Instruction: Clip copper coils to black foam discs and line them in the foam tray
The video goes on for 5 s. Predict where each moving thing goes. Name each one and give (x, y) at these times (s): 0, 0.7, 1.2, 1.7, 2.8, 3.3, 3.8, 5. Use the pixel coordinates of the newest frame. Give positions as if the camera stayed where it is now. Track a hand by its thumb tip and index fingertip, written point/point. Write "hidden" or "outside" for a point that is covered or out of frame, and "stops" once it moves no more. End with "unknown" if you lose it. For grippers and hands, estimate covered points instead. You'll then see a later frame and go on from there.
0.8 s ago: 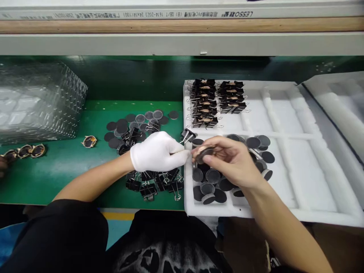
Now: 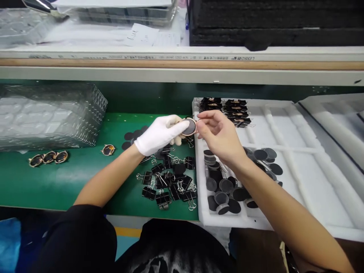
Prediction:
copper coil ring: (188, 127) (184, 139) (200, 156) (210, 155) (207, 144) (202, 148) (180, 126) (201, 156)
black foam disc: (189, 127) (184, 144) (200, 159) (211, 161) (207, 146) (201, 150) (180, 126) (201, 158)
black binder clip: (199, 141) (194, 136) (209, 146) (220, 148) (215, 144) (200, 144) (173, 115) hidden
black binder clip: hidden hidden hidden hidden hidden hidden (188, 163) (210, 153)
left hand: (190, 121)/(186, 129) (190, 142)/(189, 144) (210, 160)/(206, 160) (215, 156)/(211, 160) (212, 145)/(203, 148) (210, 155)/(210, 135) (181, 122)/(180, 108) (208, 159)/(192, 161)
right hand: (190, 127)/(195, 122) (195, 138)/(196, 140) (226, 119)/(208, 143) (241, 114)/(220, 144) (240, 115)/(215, 138) (223, 120)/(204, 141) (193, 163)/(187, 164) (230, 126)/(207, 150)

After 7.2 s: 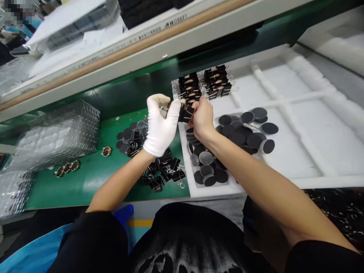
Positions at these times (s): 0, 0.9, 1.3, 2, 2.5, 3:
copper coil ring: (181, 111) (200, 118) (194, 122) (204, 123) (220, 121) (238, 80)
black foam disc: (181, 113) (201, 126) (198, 131) (206, 130) (216, 129) (232, 87)
black binder clip: (171, 108) (178, 119) (183, 124) (192, 126) (206, 123) (227, 84)
black binder clip: (188, 113) (210, 119) (206, 123) (219, 124) (237, 123) (250, 78)
left hand: (182, 98)/(171, 98) (199, 121)/(202, 118) (195, 129)/(201, 122) (211, 133)/(206, 136) (221, 130)/(217, 132) (227, 90)/(223, 85)
right hand: (198, 86)/(190, 110) (208, 118)/(211, 128) (206, 125)/(213, 137) (217, 129)/(225, 139) (227, 130)/(231, 139) (242, 85)/(237, 84)

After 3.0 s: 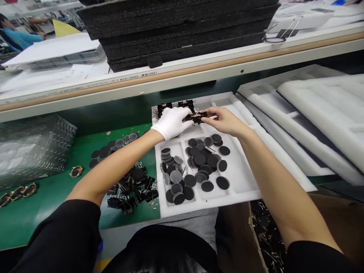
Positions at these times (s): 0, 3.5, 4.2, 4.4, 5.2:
copper coil ring: (196, 117) (184, 126) stops
black binder clip: (189, 118) (181, 128) stops
black binder clip: (202, 117) (189, 125) stops
copper coil ring: hidden (94, 149) (145, 147) (146, 149) (151, 150)
black foam disc: hidden (175, 151) (146, 148) (149, 147) (151, 153)
left hand: (192, 122)/(190, 117) (94, 144)/(102, 143) (142, 149)/(150, 141) (143, 150)/(150, 145) (145, 149)/(154, 146)
right hand: (202, 119)/(199, 118) (173, 155)/(178, 149) (149, 146)/(150, 144) (154, 148)/(149, 147) (150, 155)/(151, 145)

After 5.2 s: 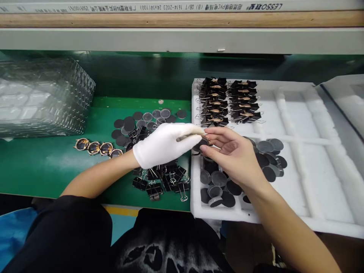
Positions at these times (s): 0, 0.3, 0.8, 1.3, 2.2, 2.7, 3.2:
copper coil ring: (204, 140) (199, 147) (203, 143) (205, 154) (213, 155) (219, 143) (239, 133)
black foam disc: (204, 144) (200, 148) (205, 143) (206, 155) (213, 157) (221, 144) (241, 134)
black binder clip: hidden hidden hidden (198, 142) (200, 142) (206, 146) (226, 139)
left hand: (198, 137)/(206, 135) (194, 131)/(191, 131) (166, 127)/(155, 128) (199, 149)/(168, 150) (194, 150)/(170, 152) (201, 151)/(178, 159) unknown
right hand: (201, 147)/(204, 133) (200, 149)/(200, 141) (206, 142)/(206, 136) (202, 158)/(201, 148) (214, 155)/(209, 148) (220, 143)/(217, 136) (236, 131)/(232, 128)

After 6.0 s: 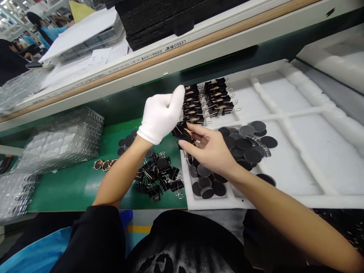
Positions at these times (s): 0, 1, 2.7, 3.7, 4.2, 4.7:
copper coil ring: (188, 132) (226, 107) (210, 117) stops
black binder clip: (192, 138) (235, 109) (212, 117) stops
black binder clip: hidden (218, 110) (206, 120) stops
copper coil ring: hidden hidden (112, 158) (179, 140) (172, 149) (172, 159)
black foam disc: hidden hidden hidden (180, 139) (173, 151) (173, 161)
black binder clip: hidden hidden hidden hidden (149, 133) (168, 151)
right hand: (182, 137)/(178, 129) (327, 64)/(316, 60) unknown

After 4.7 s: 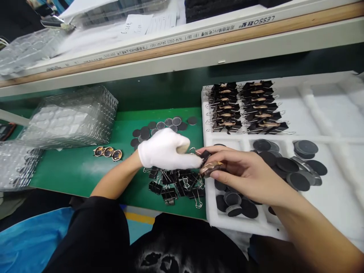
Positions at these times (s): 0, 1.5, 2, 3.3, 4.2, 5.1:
copper coil ring: (212, 168) (230, 135) (225, 139) (239, 139) (221, 160) (229, 153)
black foam disc: (213, 171) (233, 135) (227, 140) (242, 140) (222, 161) (231, 153)
black binder clip: (203, 157) (208, 141) (215, 148) (239, 155) (237, 162) (247, 155)
black binder clip: hidden hidden hidden (163, 145) (209, 151) (208, 145)
left hand: (197, 158)/(171, 153) (200, 149)/(182, 153) (210, 159)/(189, 164) (158, 143)/(145, 149) (201, 164)/(179, 158) (203, 154)/(183, 156)
right hand: (209, 171)/(204, 168) (228, 133)/(228, 130) (223, 140)/(221, 134) (235, 135)/(233, 138) (213, 162)/(210, 161) (223, 155)/(220, 154)

